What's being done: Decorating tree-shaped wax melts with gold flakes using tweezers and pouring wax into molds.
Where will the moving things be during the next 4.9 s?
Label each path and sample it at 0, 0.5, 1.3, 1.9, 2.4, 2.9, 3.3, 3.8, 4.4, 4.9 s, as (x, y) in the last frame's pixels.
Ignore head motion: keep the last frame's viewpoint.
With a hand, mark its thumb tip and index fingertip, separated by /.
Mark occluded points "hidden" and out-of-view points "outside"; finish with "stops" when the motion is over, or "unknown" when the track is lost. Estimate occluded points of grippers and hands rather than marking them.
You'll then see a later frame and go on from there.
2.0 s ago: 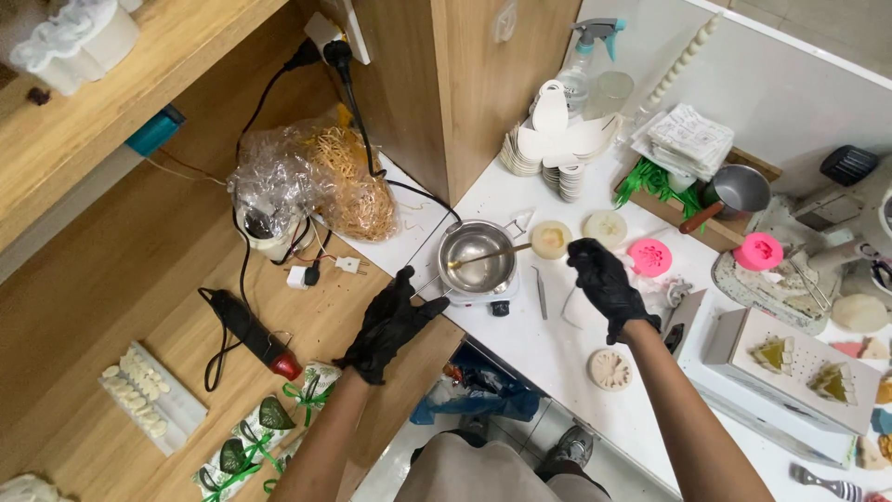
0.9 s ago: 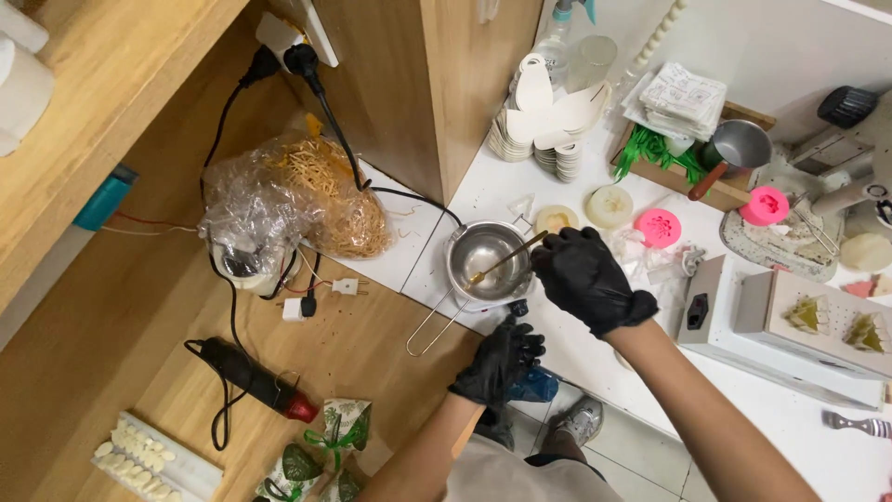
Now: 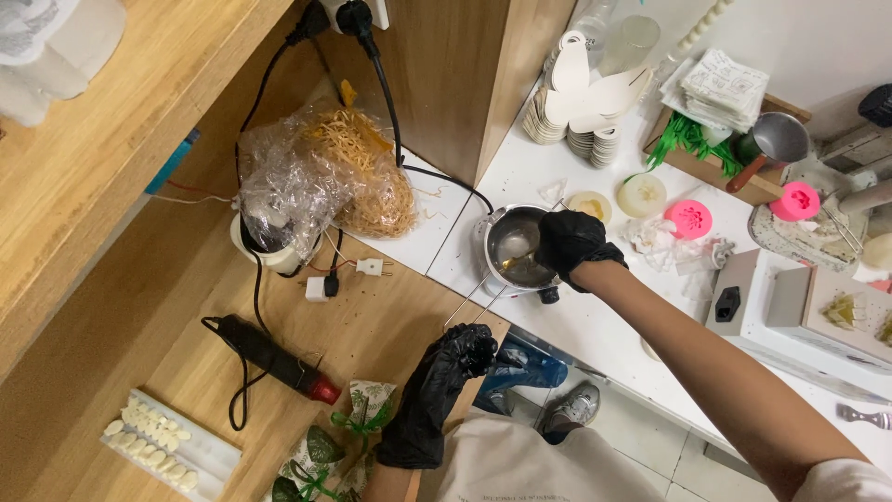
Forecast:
long gold spoon: (520, 258) (520, 259) (543, 247) stops
left hand: (456, 354)/(472, 335) (444, 337)/(464, 335) (593, 313)/(606, 300) (732, 327)/(734, 317) (744, 333)/(739, 328) (744, 333)/(740, 327) (748, 335)/(741, 328) (767, 338)/(754, 329) (739, 335)/(735, 330) (738, 336)/(731, 333)
right hand: (544, 254)/(552, 246) (546, 259)/(551, 251) outside outside outside outside outside outside outside outside

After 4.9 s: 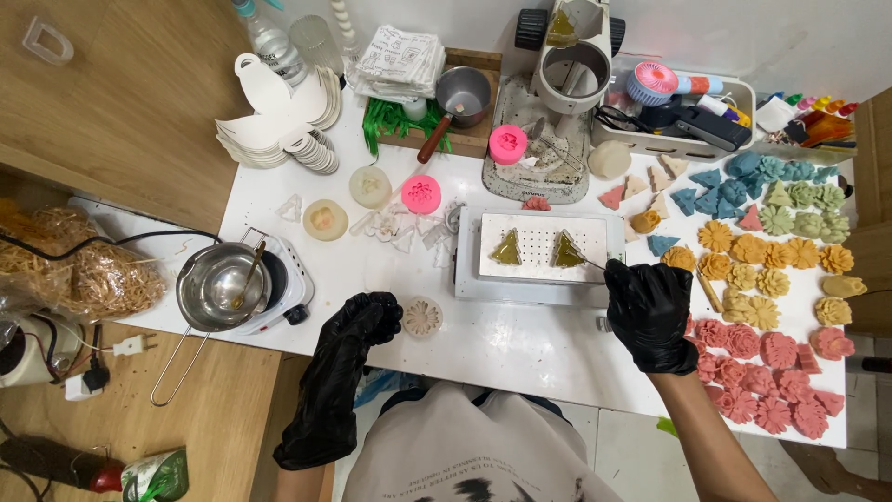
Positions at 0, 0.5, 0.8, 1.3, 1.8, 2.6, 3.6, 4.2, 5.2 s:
curved metal tweezers: (591, 262) (594, 262) (595, 263) (576, 250) (558, 241) (543, 228) (543, 249) (528, 249) (534, 249)
left hand: (377, 313)/(395, 306) (375, 315)/(394, 305) (370, 318)/(391, 303) (379, 315)/(394, 305) (365, 321)/(383, 308) (361, 315)/(378, 304) (501, 256)/(505, 248) (480, 261)/(474, 244) (418, 280)/(408, 249)
right hand: (618, 278)/(611, 266) (620, 279)/(615, 264) (623, 279)/(617, 266) (598, 263)/(592, 253) (584, 250)/(583, 246) (561, 228)/(567, 221) (575, 261)/(573, 247) (560, 251)/(559, 242) (560, 261)/(553, 254)

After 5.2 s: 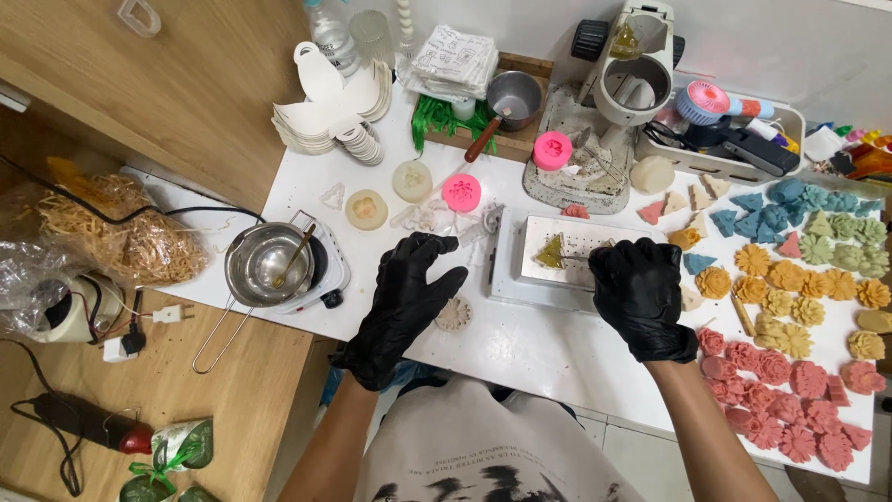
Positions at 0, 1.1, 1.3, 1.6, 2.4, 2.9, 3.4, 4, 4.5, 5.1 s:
curved metal tweezers: (576, 257) (579, 262) (591, 255) (601, 257) hidden hidden (588, 247) (340, 248) (309, 250) (311, 260)
left hand: (460, 275)/(452, 244) (456, 284)/(450, 256) (454, 283)/(448, 257) (436, 272)/(441, 262) (413, 301)/(411, 294) (406, 306)/(405, 298) (344, 307)/(343, 304) (176, 370)/(177, 362) (338, 333)/(341, 313) (364, 285)/(382, 288)
right hand: (601, 270)/(595, 263) (603, 271)/(602, 268) (617, 264)/(617, 264) (627, 272)/(629, 271) (567, 249)/(569, 244) (577, 249)/(577, 244) (617, 259)/(616, 256) (367, 244)/(371, 245) (328, 246)/(335, 243) (326, 260)/(331, 262)

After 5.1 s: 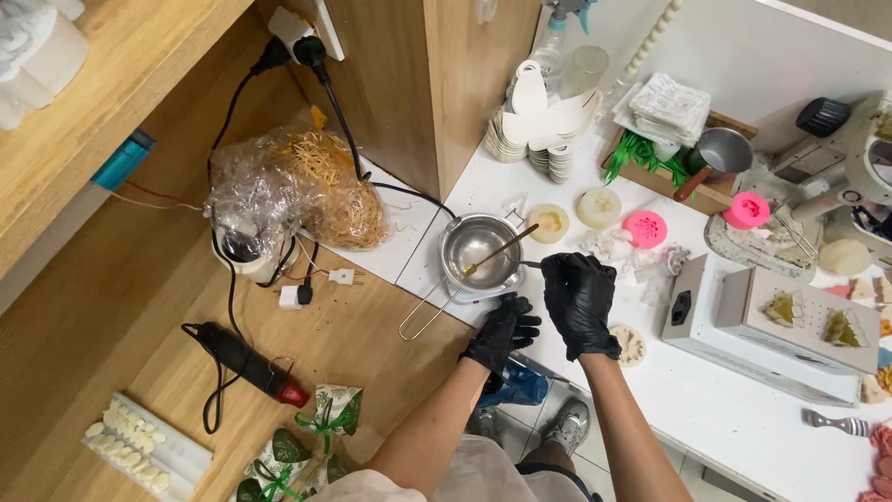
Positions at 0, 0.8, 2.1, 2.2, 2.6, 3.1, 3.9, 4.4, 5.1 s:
steel melting pot with wire handle: (481, 254) (481, 254) (481, 254) (481, 254) (481, 254) (481, 254) (481, 254) (481, 254) (461, 267)
long gold spoon: (502, 248) (502, 248) (502, 248) (502, 248) (502, 248) (502, 248) (502, 248) (502, 248) (477, 262)
curved metal tweezers: (528, 264) (689, 303) (655, 270) (658, 266) (674, 266) (663, 266) (657, 270) (655, 265) (656, 258)
crumpled white tissue: hidden (609, 244) (537, 310) (530, 316) (517, 293) (525, 290) (543, 273) (566, 281) (554, 290)
left hand: (520, 299)/(530, 306) (590, 276)/(600, 253) (537, 325)/(528, 305) (522, 341)/(521, 324) (522, 317)/(514, 298) (522, 309)/(511, 295) (540, 293)/(542, 280) (567, 298)/(559, 277) (438, 330)/(417, 330)
right hand: (546, 267)/(548, 270) (717, 330)/(716, 321) (691, 279)/(687, 270) (695, 278)/(690, 268) (716, 275)/(714, 265) (701, 271)/(697, 262) (693, 271)/(688, 267) stops

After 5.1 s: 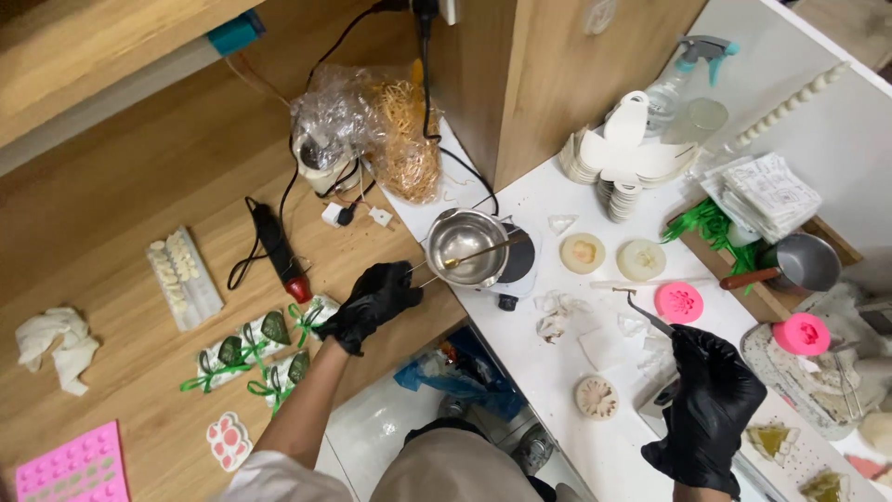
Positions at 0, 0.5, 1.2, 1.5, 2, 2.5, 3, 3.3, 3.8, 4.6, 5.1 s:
steel melting pot with wire handle: (467, 248) (603, 215) outside outside (807, 253) (801, 249) (817, 249) stops
long gold spoon: (484, 251) (624, 226) outside outside (833, 270) (827, 263) (836, 264) stops
curved metal tweezers: (649, 317) (751, 400) (878, 495) (890, 489) (871, 472) (873, 480) (887, 484) (793, 434) (652, 419) (695, 474) outside
crumpled white tissue: (557, 317) (557, 317) (557, 317) (557, 317) (557, 317) (557, 317) (557, 317) (557, 317) (557, 317) (541, 300) (534, 299)
left hand: (422, 292)/(405, 285) (535, 252)/(519, 239) (803, 259)/(773, 238) (820, 276)/(792, 267) (726, 259)/(717, 239) (725, 254)/(721, 231) (730, 226)/(741, 187) (645, 316)/(667, 306) (461, 285)/(488, 283) (551, 344)/(567, 311) (550, 346)/(575, 318)
right hand: (680, 342)/(682, 334) (776, 445)/(785, 440) outside outside outside outside outside (818, 484)/(837, 478) (689, 452)/(703, 456) outside outside

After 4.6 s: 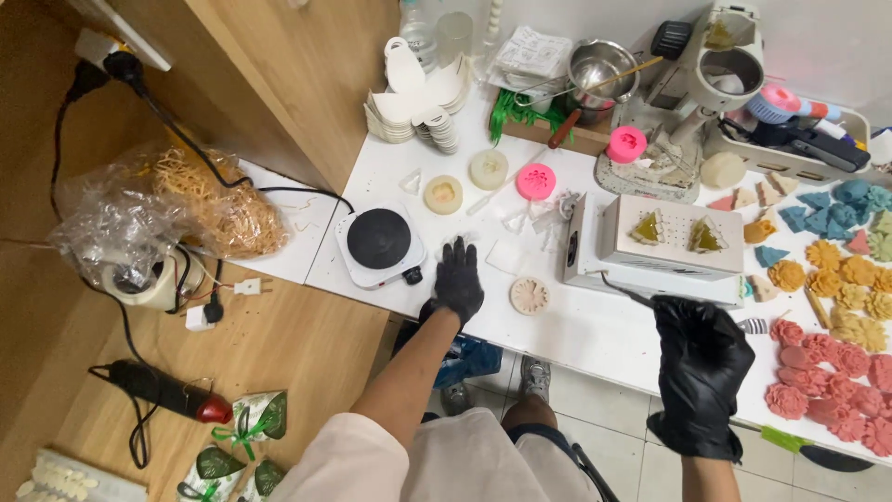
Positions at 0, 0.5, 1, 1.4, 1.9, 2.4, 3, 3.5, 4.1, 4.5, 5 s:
curved metal tweezers: (627, 293) (650, 311) (669, 300) (673, 290) (679, 287) (693, 287) (696, 295) (694, 289) (686, 290) (689, 296) (677, 297)
crumpled white tissue: (449, 248) (443, 251) (452, 284) (452, 284) (452, 284) (452, 284) (452, 284) (452, 284) (452, 284) hidden hidden
small clear plastic sheet: (506, 257) (506, 257) (475, 214) (474, 225) (495, 210) stops
left hand: (480, 277)/(473, 243) (479, 279)/(483, 243) (479, 232)/(475, 214) (449, 235)/(453, 216) (442, 214)/(444, 226) (502, 235)/(506, 227) (523, 264)/(528, 256) (524, 261)/(528, 254) (527, 253)/(528, 248) (520, 244)/(519, 241) (523, 253)/(529, 252)
right hand: (664, 314)/(681, 313) (682, 336)/(689, 329) (700, 326)/(707, 319) (705, 313)/(716, 306) (714, 310)/(720, 306) (725, 312)/(733, 310) (733, 318)/(740, 314) (732, 312)/(742, 308) (722, 314)/(732, 306) (724, 319)/(733, 312) (716, 321)/(725, 314)

